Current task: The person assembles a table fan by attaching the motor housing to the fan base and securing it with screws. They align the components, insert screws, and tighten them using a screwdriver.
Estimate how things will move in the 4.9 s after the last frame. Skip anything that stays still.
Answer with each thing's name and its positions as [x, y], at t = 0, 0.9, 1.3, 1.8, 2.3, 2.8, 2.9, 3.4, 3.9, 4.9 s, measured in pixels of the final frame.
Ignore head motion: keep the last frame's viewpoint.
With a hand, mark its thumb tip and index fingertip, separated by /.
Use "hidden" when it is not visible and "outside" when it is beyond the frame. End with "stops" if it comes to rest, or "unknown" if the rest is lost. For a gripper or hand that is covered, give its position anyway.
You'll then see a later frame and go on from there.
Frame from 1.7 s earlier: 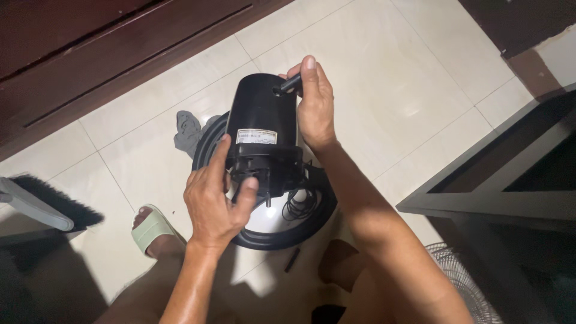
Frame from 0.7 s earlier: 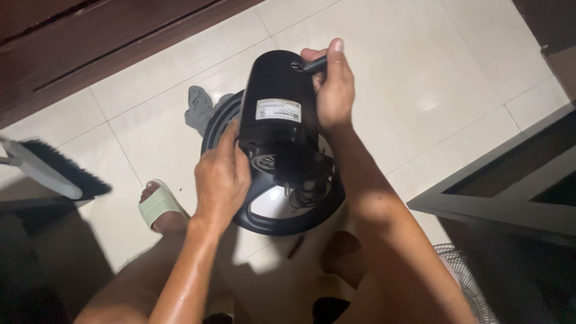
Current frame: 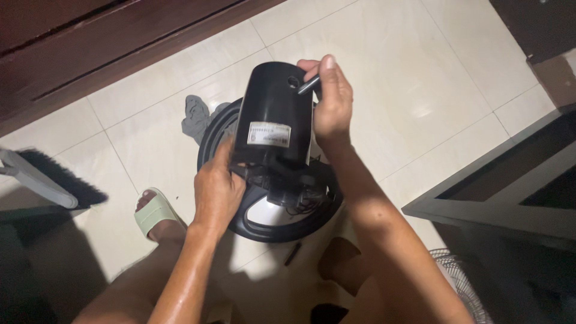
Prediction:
black fan motor housing with white label: [275, 120] [275, 117] [280, 120] [279, 115] [279, 123] [274, 122] [272, 123] [275, 123] [281, 127] [283, 145]
small black cylindrical knob: [310, 85] [311, 69] [312, 74] [318, 72] [317, 69] [294, 70] [295, 66] [302, 65] [304, 73] [321, 73]
left hand: [236, 161]/[233, 133] [240, 175]/[235, 144] [240, 174]/[233, 136] [241, 150]/[231, 122] [235, 156]/[226, 138] [241, 166]/[241, 156] [242, 174]/[243, 155] [244, 176]/[244, 152] [248, 181]/[245, 154] [247, 191]/[241, 160]
right hand: [335, 62]/[308, 80] [335, 44]/[304, 70] [336, 51]/[301, 73] [340, 49]/[318, 69] [332, 49]/[315, 64] [305, 47]/[289, 59] [307, 40]/[292, 59] [320, 41]/[301, 59] [319, 48]/[303, 67] [343, 51]/[317, 72]

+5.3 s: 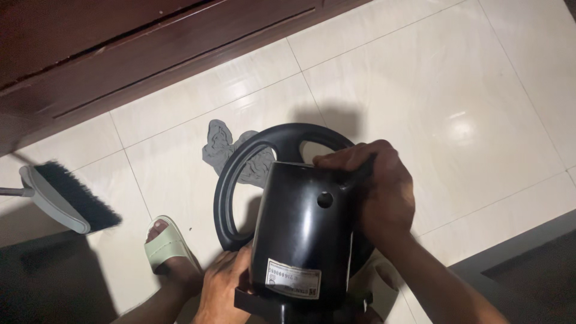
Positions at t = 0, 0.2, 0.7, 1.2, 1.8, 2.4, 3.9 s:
black fan motor housing with white label: [303, 240] [301, 239] [305, 234] [307, 230] [312, 234] [306, 229] [299, 226]
small black cylindrical knob: [359, 176] [359, 177] [369, 170] [355, 168] [363, 175] [358, 173] hidden
left hand: [259, 274]/[256, 239] [259, 278]/[254, 235] [259, 275]/[252, 236] [260, 280]/[246, 234] [257, 269]/[254, 240] [251, 271]/[245, 235] [249, 265]/[247, 242]
right hand: [396, 151]/[353, 165] [401, 157]/[355, 168] [410, 151]/[363, 167] [388, 134]/[352, 149] [400, 153]/[365, 161] [386, 156]/[361, 161] [325, 176]/[314, 146]

